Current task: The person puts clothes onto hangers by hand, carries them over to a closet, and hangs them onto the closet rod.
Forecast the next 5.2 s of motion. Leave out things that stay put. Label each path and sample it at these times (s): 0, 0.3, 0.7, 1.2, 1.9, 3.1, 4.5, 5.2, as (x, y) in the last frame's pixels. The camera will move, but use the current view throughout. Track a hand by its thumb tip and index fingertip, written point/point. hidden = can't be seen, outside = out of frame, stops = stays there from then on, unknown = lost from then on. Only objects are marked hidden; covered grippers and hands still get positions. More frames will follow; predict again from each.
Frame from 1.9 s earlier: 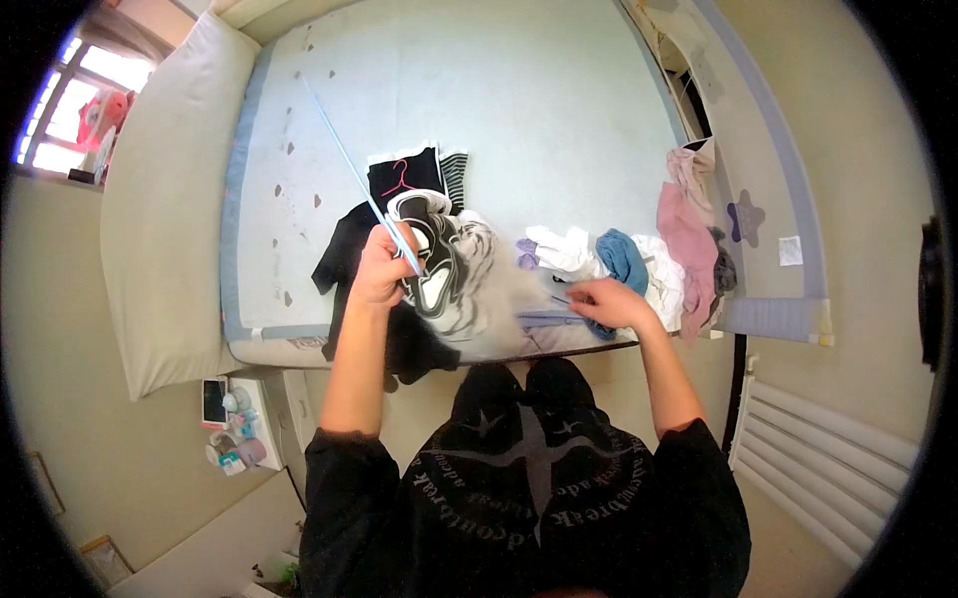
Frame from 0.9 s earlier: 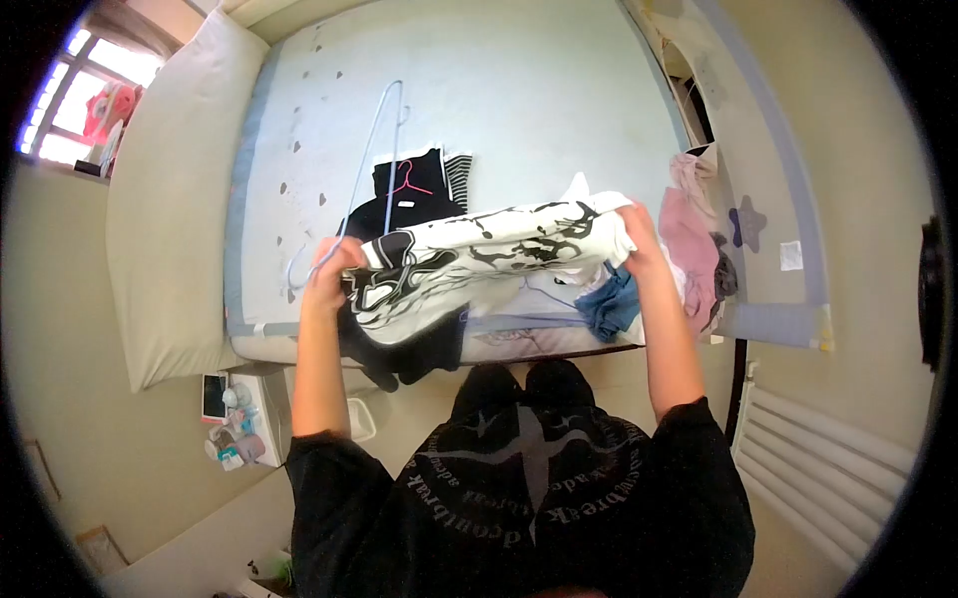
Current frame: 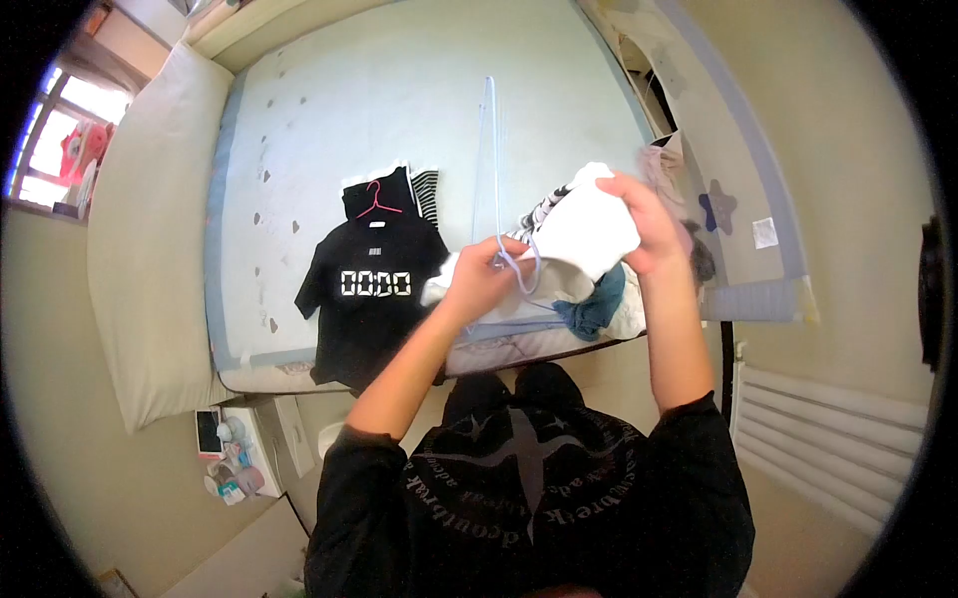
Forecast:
white T-shirt with black cross print: (572, 239) (525, 256) (517, 265) (529, 266) (538, 257) (444, 224) (472, 243) (495, 246)
light blue hanger: (497, 232) (484, 218) (485, 238) (431, 247) (477, 303) (406, 209) (412, 200) (425, 208)
left hand: (532, 259)/(529, 254) (518, 230)/(519, 240) (499, 252)/(497, 262) (432, 230)/(453, 245) (480, 304)/(501, 304) (380, 181)/(411, 186) (417, 183)/(439, 176) (440, 194)/(462, 190)
right hand: (602, 176)/(580, 178) (551, 217)/(547, 200) (552, 216)/(541, 216) (570, 209)/(572, 208) (582, 196)/(585, 190) (520, 283)/(517, 265) (568, 239)/(581, 213) (582, 226)/(588, 215)

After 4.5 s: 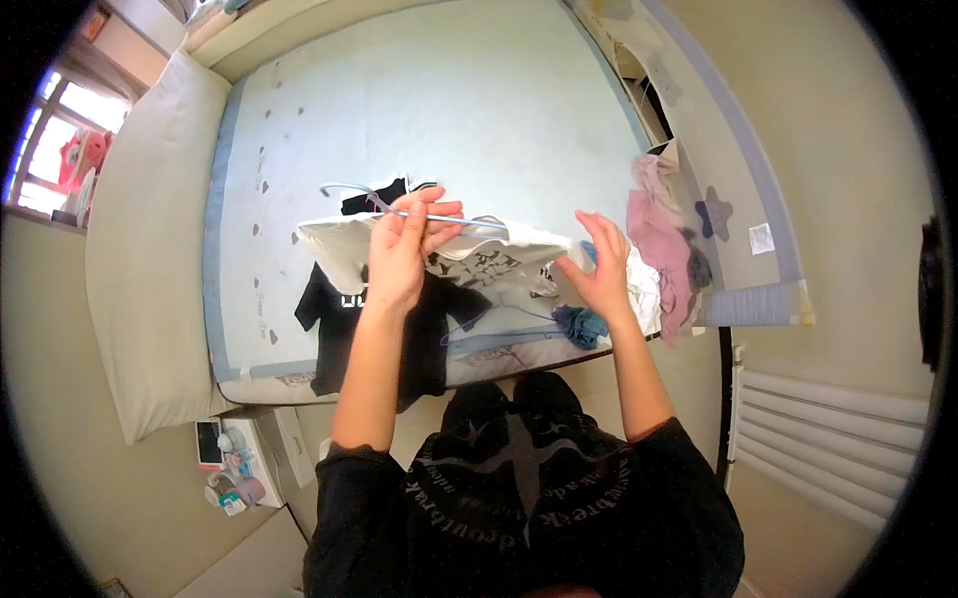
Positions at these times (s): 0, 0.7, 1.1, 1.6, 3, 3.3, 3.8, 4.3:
white T-shirt with black cross print: (472, 257) (495, 259) (486, 269) (517, 261) (540, 263) (512, 265) (411, 275) (321, 331)
light blue hanger: (412, 215) (424, 223) (461, 226) (536, 204) (591, 204) (490, 211) (332, 234) (211, 364)
left hand: (416, 199)/(438, 191) (439, 209)/(460, 205) (492, 228)/(505, 222) (379, 248)/(385, 241) (399, 240)/(404, 217) (434, 233)/(432, 220) (291, 250)/(297, 249) (193, 367)/(197, 361)
right hand: (565, 251)/(578, 225) (579, 239)/(585, 228) (547, 251)/(549, 238) (614, 227)/(614, 219) (648, 234)/(647, 226) (573, 232)/(574, 223) (528, 234)/(531, 229) (432, 349)/(422, 330)

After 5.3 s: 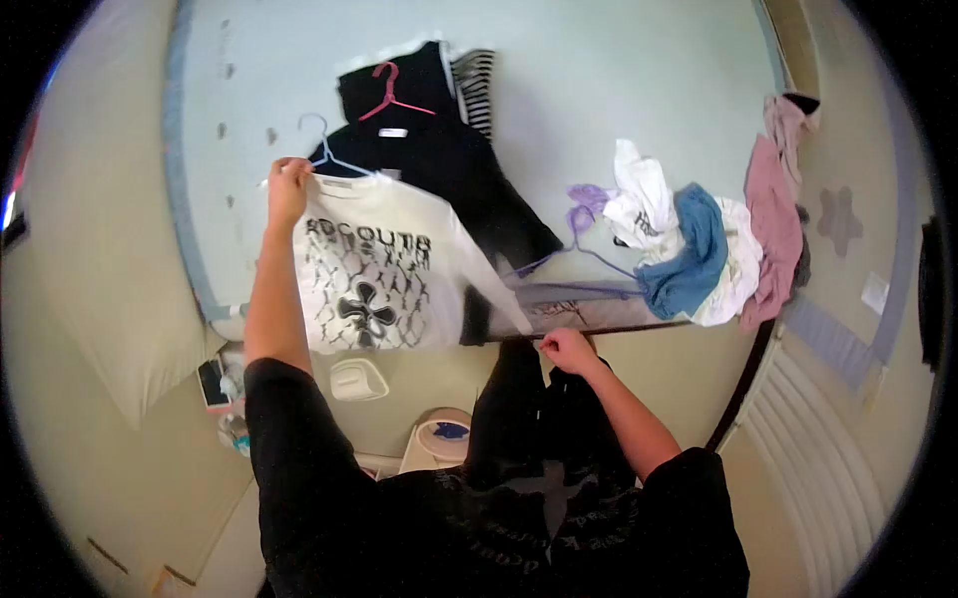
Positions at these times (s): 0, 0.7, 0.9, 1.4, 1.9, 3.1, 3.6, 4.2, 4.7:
white T-shirt with black cross print: (371, 269) (359, 254) stops
light blue hanger: (329, 161) (380, 138) stops
purple hanger: (576, 257) (579, 262) (598, 281) (650, 291) (676, 286) (627, 460) (613, 540) (649, 322) (778, 394)
white T-shirt with small black lettering: (733, 262) (733, 262) (733, 262) (739, 265) (733, 285) (638, 384) (710, 427) (801, 387) (763, 365)
left hand: (308, 166)/(307, 164) (485, 181)/(489, 158) (582, 278)/(583, 245) (645, 286)/(646, 301) (685, 317)/(679, 312) (669, 523)/(665, 495) (672, 559)/(683, 545) (702, 376)/(668, 331) (790, 452)/(797, 373)
right hand: (544, 349)/(544, 345) (597, 265)/(600, 262) (618, 289)/(620, 285) (725, 306)/(744, 319) (736, 319)/(734, 316) (769, 428)/(760, 418) (830, 499)/(821, 493) unknown

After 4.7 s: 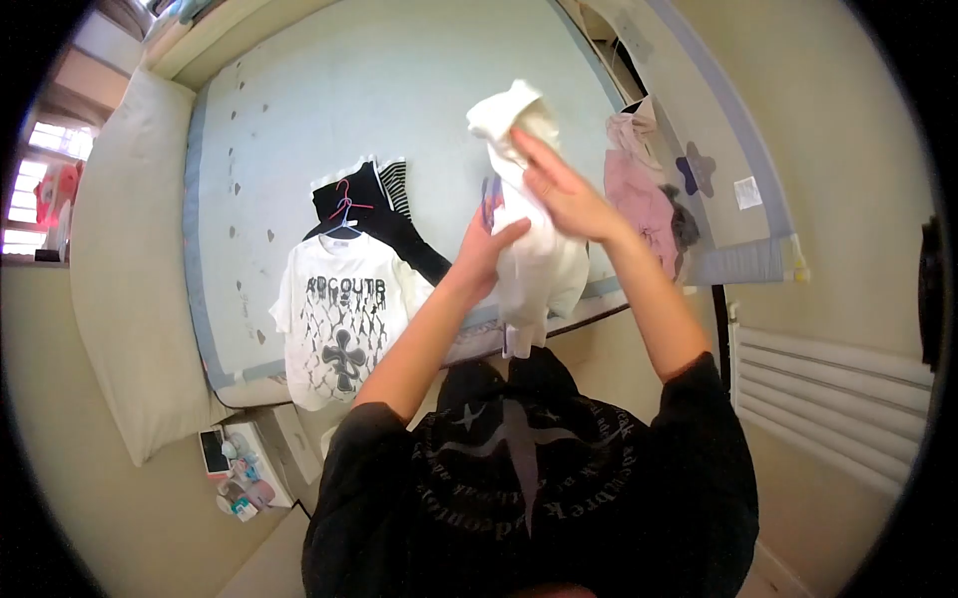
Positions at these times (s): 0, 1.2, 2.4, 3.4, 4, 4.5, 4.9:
purple hanger: (491, 202) (472, 212) (346, 200) (449, 201) (409, 217) (461, 230) (449, 228)
white T-shirt with small black lettering: (531, 224) (498, 234) (496, 228) (503, 242) (521, 248) (551, 233) (519, 255)
left hand: (520, 220)/(511, 195) (491, 245)/(486, 206) (356, 173)/(359, 165) (452, 203)/(450, 212) (361, 198)/(391, 195) (446, 213)/(484, 209) (418, 214)/(455, 209)
right hand: (524, 176)/(516, 133) (534, 195)/(509, 183) (541, 193)/(536, 179) (556, 212)/(553, 207) (573, 206)/(579, 204) (517, 240)/(533, 224) (548, 221)/(551, 205)

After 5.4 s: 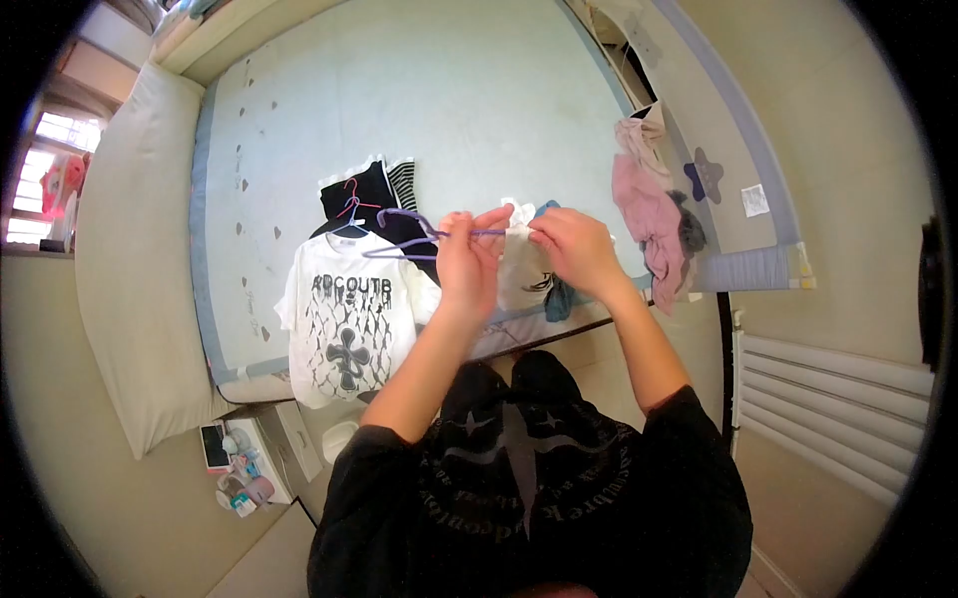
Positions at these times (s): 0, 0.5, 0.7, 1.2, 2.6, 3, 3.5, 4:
purple hanger: (449, 238) (419, 211) (413, 210) (452, 229) (495, 223) (516, 219) (534, 220) (527, 229)
white T-shirt with small black lettering: (524, 266) (521, 250) (532, 253) (557, 251) (530, 240) (533, 244) (514, 251) (524, 259)
left hand: (459, 215)/(481, 210) (425, 196)/(452, 196) (414, 198)/(441, 200) (453, 216)/(472, 215) (526, 225)/(532, 208) (452, 217)/(444, 202) (455, 234)/(462, 232) (516, 225)/(512, 216)
right hand: (536, 237)/(541, 232) (558, 251)/(551, 236) (578, 253)/(575, 244) (587, 244)/(599, 232) (538, 232)/(540, 220) (562, 229)/(561, 219) (550, 223)/(551, 219) (553, 232)/(554, 229)

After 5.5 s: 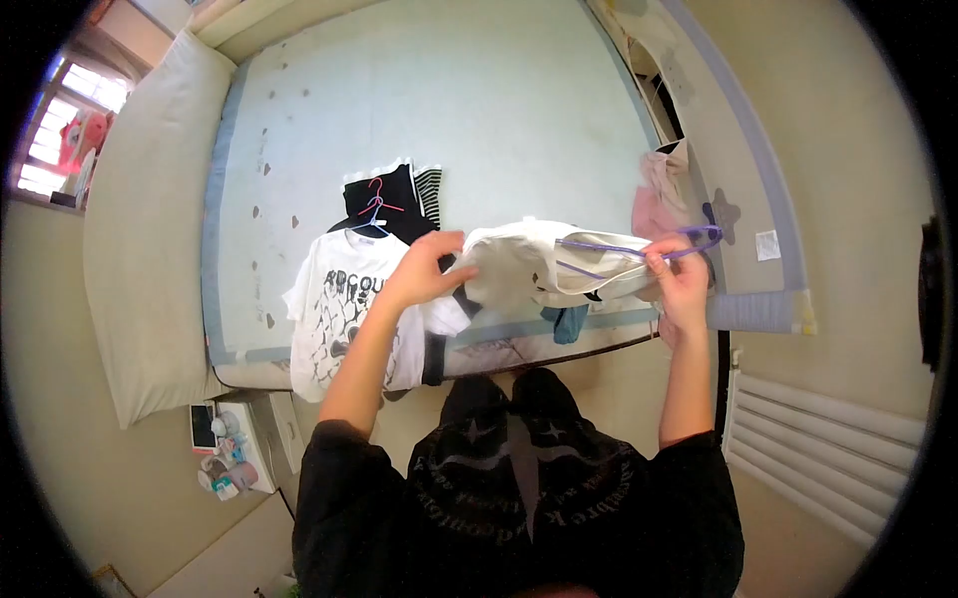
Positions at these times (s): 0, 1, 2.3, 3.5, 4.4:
purple hanger: (636, 254) (608, 254) (389, 203) (351, 267) (217, 382)
white T-shirt with small black lettering: (546, 266) (520, 262) (528, 259) (400, 304) (306, 336)
left hand: (472, 265)/(471, 243) (443, 248)/(445, 229) (387, 203)/(385, 207) (353, 270)/(344, 266) (211, 393)/(223, 386)
right hand: (647, 254)/(649, 252) (606, 261)/(609, 255) (643, 234)/(636, 246) (478, 302)/(486, 296) (385, 230)/(386, 227)

